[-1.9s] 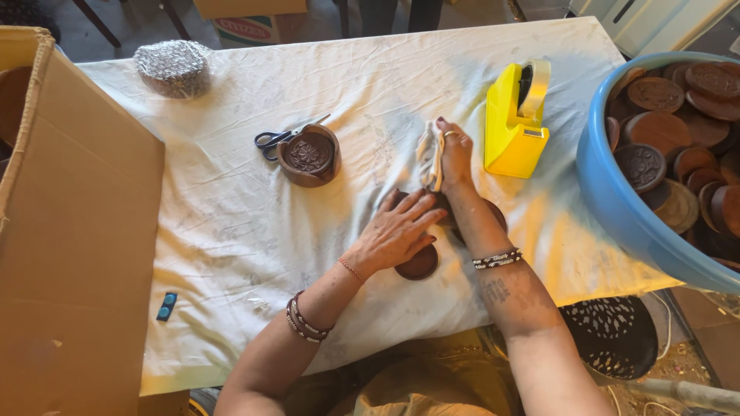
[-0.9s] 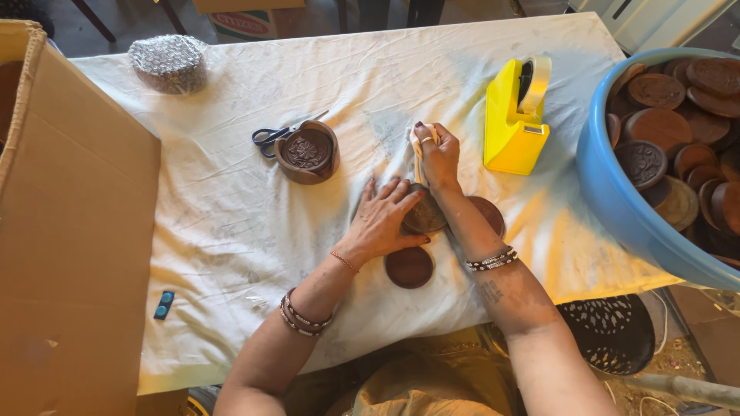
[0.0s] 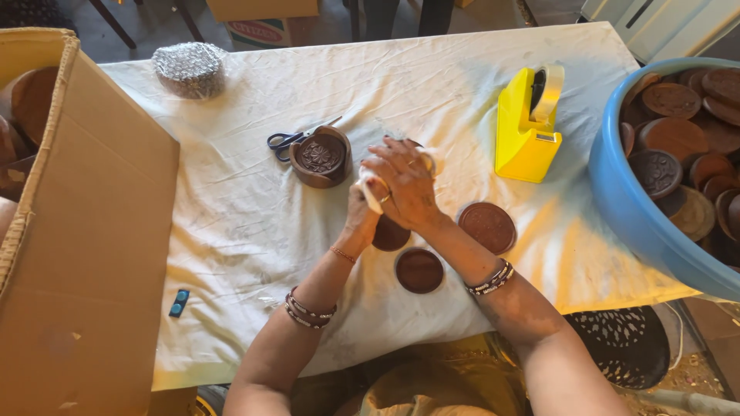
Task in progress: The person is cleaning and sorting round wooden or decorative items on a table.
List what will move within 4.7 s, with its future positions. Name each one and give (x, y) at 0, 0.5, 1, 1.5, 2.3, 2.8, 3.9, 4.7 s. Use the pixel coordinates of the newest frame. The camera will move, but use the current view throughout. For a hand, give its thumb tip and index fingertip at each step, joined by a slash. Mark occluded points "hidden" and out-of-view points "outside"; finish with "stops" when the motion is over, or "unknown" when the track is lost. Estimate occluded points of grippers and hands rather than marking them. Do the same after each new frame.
white wiping cloth: (376, 187) (397, 168) (384, 160) (377, 162) (400, 143) (397, 144) (412, 170) (403, 173)
large grey-brown carved coaster: (396, 180) (376, 177) (384, 203) (375, 198) (314, 148) (318, 149) (409, 170) (409, 170)
large reddish carved coaster: (487, 228) (487, 228) (487, 228) (487, 228) (487, 228) (487, 228) (487, 228) (526, 226)
left hand: (383, 179)/(388, 184) (363, 164)/(364, 145) (365, 172)/(389, 155) (356, 170)/(382, 159) (305, 156)/(281, 128) (341, 167)/(299, 132) (418, 200)/(425, 181) (490, 237)/(496, 203)
right hand: (367, 180)/(365, 162) (394, 158)/(391, 148) (389, 157)/(387, 135) (369, 177)/(365, 147) (403, 141)/(398, 138) (400, 142)/(398, 139) (375, 199)/(370, 165) (362, 192)/(369, 175)

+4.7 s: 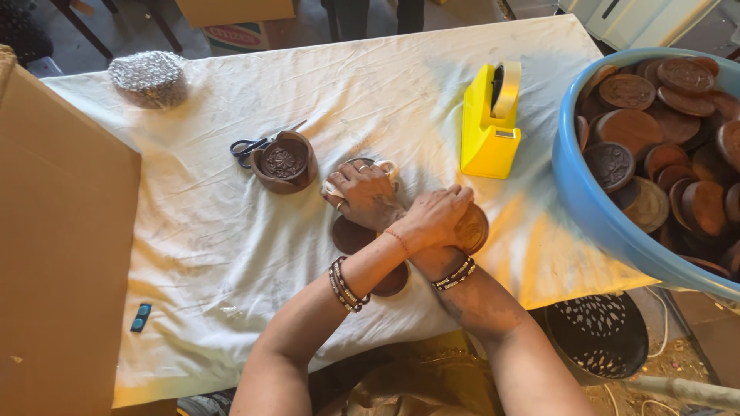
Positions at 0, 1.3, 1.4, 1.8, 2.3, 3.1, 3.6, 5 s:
white wiping cloth: (368, 176) (342, 167) (348, 156) (342, 169) (351, 153) (354, 168) (359, 144) (346, 171)
large reddish carved coaster: (467, 228) (356, 194) (347, 192) (317, 153) (337, 183) (328, 153) (350, 185) (299, 173)
left hand: (458, 236)/(463, 202) (319, 170)/(345, 152) (322, 167)/(351, 153) (281, 159)/(314, 135) (314, 164)/(337, 148) (296, 159)/(326, 142) (343, 174)/(357, 155) (287, 163)/(289, 147)
right hand: (326, 196)/(333, 178) (327, 189)/(310, 161) (338, 166)/(331, 136) (316, 219)/(289, 186) (339, 160)/(336, 123) (323, 195)/(307, 158) (365, 141)/(361, 135) (333, 195)/(309, 170)

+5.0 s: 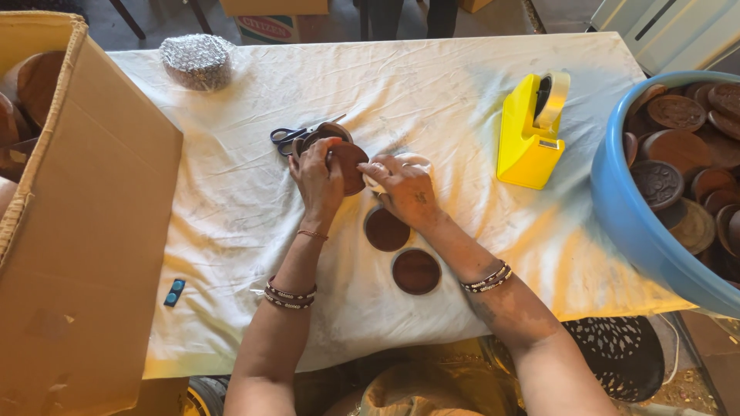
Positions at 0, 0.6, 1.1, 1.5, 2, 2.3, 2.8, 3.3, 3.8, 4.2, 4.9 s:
white wiping cloth: (395, 169) (394, 165) (391, 167) (393, 166) (423, 148) (446, 139) (437, 146) (436, 145) (432, 146) stops
large reddish carved coaster: (345, 168) (332, 148) (329, 148) (323, 147) (335, 142) (408, 175) (411, 181) stops
small dark wooden coaster: (386, 228) (386, 228) (386, 228) (386, 228) (386, 228) (386, 228) (401, 228) (397, 192) (326, 145) stops
small dark rimmed wooden coaster: (416, 272) (416, 272) (416, 272) (416, 272) (416, 272) (416, 272) (416, 272) (416, 272) (416, 272) (416, 272) (415, 235)
left hand: (333, 157)/(337, 141) (343, 152)/(331, 129) (326, 155)/(329, 130) (346, 157)/(325, 141) (362, 161)/(328, 126) (414, 209)/(406, 155) (400, 255)/(403, 211) (401, 206)/(400, 183) (358, 165)/(349, 145) (435, 276)/(430, 245) (422, 243)/(426, 219)
right hand: (378, 192)/(359, 165) (396, 177)/(383, 143) (393, 180)/(380, 146) (388, 175)/(383, 147) (415, 146)/(422, 129) (439, 134)/(448, 127) (432, 139)/(441, 131) (429, 139)/(438, 133) (427, 139)/(436, 132) stops

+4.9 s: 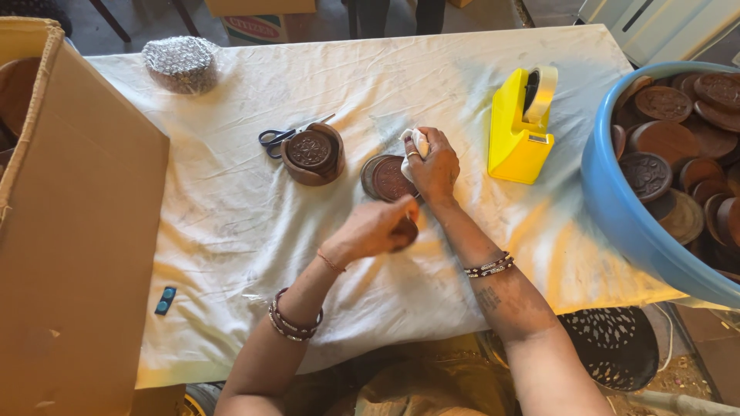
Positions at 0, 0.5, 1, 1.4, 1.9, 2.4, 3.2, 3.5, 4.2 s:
small dark rimmed wooden coaster: (401, 232) (309, 141) (297, 145) (306, 146) stops
left hand: (408, 240)/(411, 216) (322, 157)/(323, 131) (299, 143)/(295, 124) (299, 150)/(279, 129) (334, 150)/(319, 131) (398, 213)/(380, 160) (394, 212)/(378, 157) (394, 214)/(387, 158) (404, 223)/(394, 163)
right hand: (409, 139)/(418, 131) (406, 139)/(415, 131) (405, 139)/(416, 131) (404, 140)/(414, 131) (405, 140)/(415, 131) (397, 145)/(406, 137) (397, 148)/(404, 146) stops

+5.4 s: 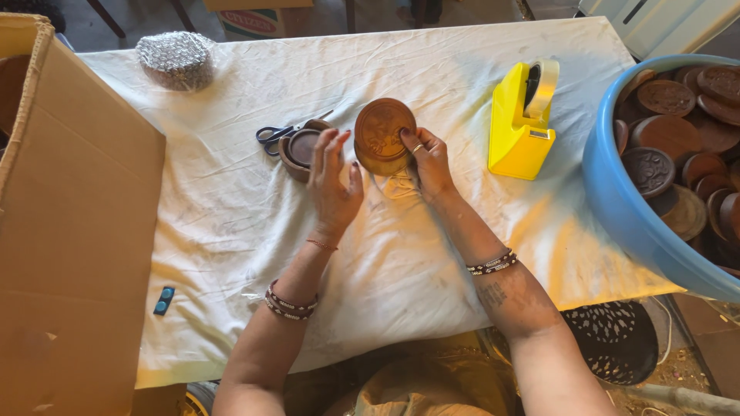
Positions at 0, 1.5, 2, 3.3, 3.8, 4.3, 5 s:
wooden coaster holder: (301, 155) (357, 164) (377, 177) (291, 141) (321, 151) (346, 167) (348, 172)
large grey-brown carved coaster: (383, 166) (386, 148) stops
large reddish carved coaster: (385, 129) (393, 130) (393, 130) (393, 130) (393, 128) (392, 135) (361, 171)
small dark rimmed wooden coaster: (304, 147) (365, 163) (392, 171) (381, 195) stops
left hand: (351, 166)/(345, 132) (331, 147)/(328, 128) (398, 209)/(350, 132) (251, 145)/(277, 121) (272, 142)/(323, 127) (305, 141)/(353, 143) (315, 147)/(352, 144)
right hand: (404, 132)/(401, 141) (385, 152)/(383, 137) (399, 147)/(392, 138) (399, 146)/(405, 126) (395, 153)/(398, 143) (421, 132)/(425, 123) (381, 161)/(384, 143)

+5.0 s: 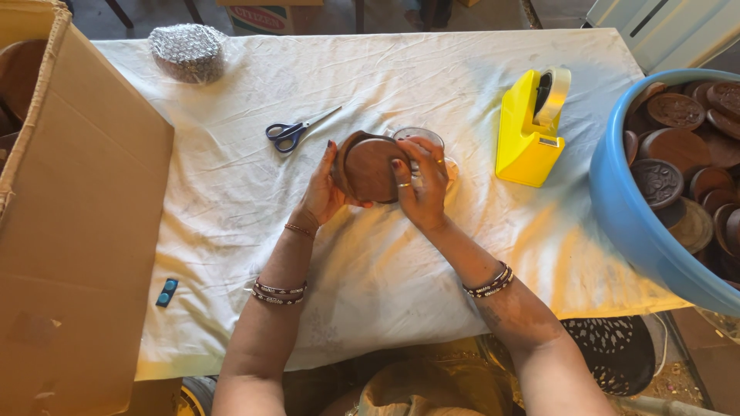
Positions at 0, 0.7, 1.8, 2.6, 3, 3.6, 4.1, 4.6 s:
white wiping cloth: (449, 174) (449, 174) (449, 174) (449, 174) (449, 174) (449, 174) (449, 174) (408, 155)
wooden coaster holder: (364, 169) (356, 159) (366, 161) (339, 147) (312, 140) (287, 135) stops
large reddish carved coaster: (376, 169) (358, 149) (377, 156) (409, 132) (477, 137) (468, 143) stops
small plain-backed wooden coaster: (349, 150) (349, 150) (349, 150) (349, 150) (349, 150) (349, 150) (353, 139) (374, 150)
left hand: (328, 143)/(365, 142) (318, 139)/(360, 143) (349, 155)/(362, 134) (303, 133)/(318, 132) (275, 139)/(278, 129) (263, 141)/(250, 135) (350, 156)/(345, 123) (394, 203)/(375, 152)
right hand: (395, 160)/(399, 142) (379, 175)/(375, 169) (369, 183)/(370, 148) (425, 149)/(435, 137) (491, 125)/(506, 116) (384, 168)/(386, 132) (371, 195)/(371, 164) (404, 157)/(407, 142)

